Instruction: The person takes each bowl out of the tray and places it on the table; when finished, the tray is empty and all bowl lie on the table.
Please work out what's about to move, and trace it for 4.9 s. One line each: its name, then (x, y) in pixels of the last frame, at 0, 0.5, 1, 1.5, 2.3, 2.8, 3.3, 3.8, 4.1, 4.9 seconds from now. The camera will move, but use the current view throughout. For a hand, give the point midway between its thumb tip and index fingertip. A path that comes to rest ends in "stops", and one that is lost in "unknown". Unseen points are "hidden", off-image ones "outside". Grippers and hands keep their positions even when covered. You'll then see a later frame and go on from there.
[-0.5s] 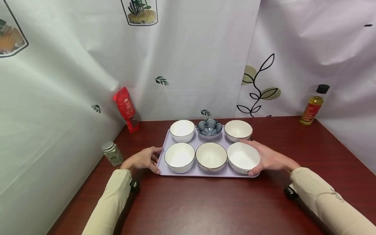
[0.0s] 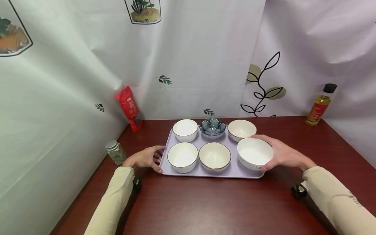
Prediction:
white patterned bowl: (255, 154) (280, 144) (278, 128) (272, 127) stops
cream bowl with brown rim: (242, 130) (242, 130) (242, 130) (242, 130) (242, 130) (242, 130) (242, 130) (240, 130) (243, 131) (285, 139)
right hand: (255, 153) (281, 143) (280, 127) (273, 127) (274, 120) (253, 127) (242, 129) (240, 129) (243, 130) (285, 138)

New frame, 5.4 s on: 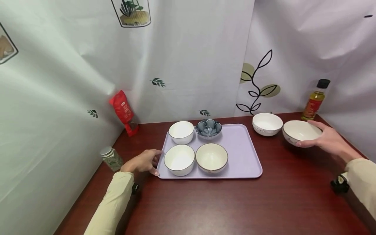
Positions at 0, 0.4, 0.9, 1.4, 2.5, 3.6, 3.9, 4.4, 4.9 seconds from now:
cream bowl with brown rim: (301, 134) (302, 127) (301, 125) stops
right hand: (305, 131) (307, 124) (306, 122) (300, 123) (242, 130) (210, 152) (210, 153) (210, 156) (210, 158)

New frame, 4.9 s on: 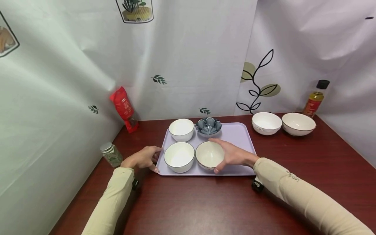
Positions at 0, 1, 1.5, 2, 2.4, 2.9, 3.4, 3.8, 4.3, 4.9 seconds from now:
cream bowl with brown rim: (210, 156) (236, 148) (263, 145) (276, 146) stops
right hand: (210, 156) (237, 148) (263, 145) (277, 145) (277, 144) (276, 142) (274, 132) (248, 130) (220, 126) (213, 126)

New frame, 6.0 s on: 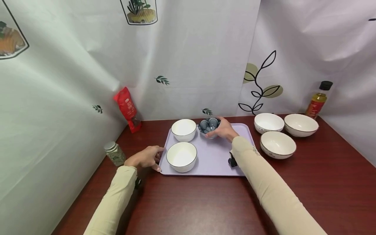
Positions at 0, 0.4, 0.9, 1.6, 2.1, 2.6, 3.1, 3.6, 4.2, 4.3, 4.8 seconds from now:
blue flower-shaped bowl: (210, 127) (215, 124) (230, 117) (260, 122) (286, 126) (309, 131) (319, 141) (315, 146) stops
right hand: (210, 126) (213, 123) (229, 116) (260, 120) (287, 124) (312, 130) (323, 139) (319, 145) (319, 146) (319, 146) (320, 143)

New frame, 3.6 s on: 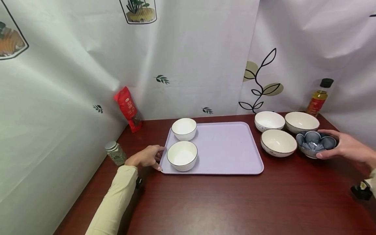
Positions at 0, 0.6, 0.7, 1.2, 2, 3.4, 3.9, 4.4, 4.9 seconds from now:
white bowl with dark rim: (182, 156) (182, 156) (182, 156) (182, 156) (182, 156) (181, 156) (189, 155) (227, 160) (264, 163)
right hand: (320, 143) (320, 144) (319, 144) (321, 141) (237, 135) (179, 155) (187, 154) (226, 159) (262, 163)

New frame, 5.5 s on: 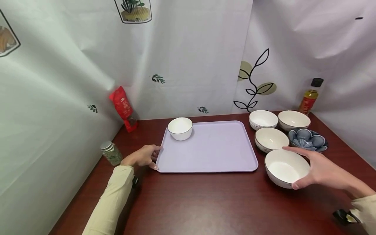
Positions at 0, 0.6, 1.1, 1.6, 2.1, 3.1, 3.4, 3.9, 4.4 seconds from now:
right hand: (288, 167) (286, 166) (284, 164) (283, 162) (287, 150) (189, 121) (182, 126) (178, 126) (181, 127)

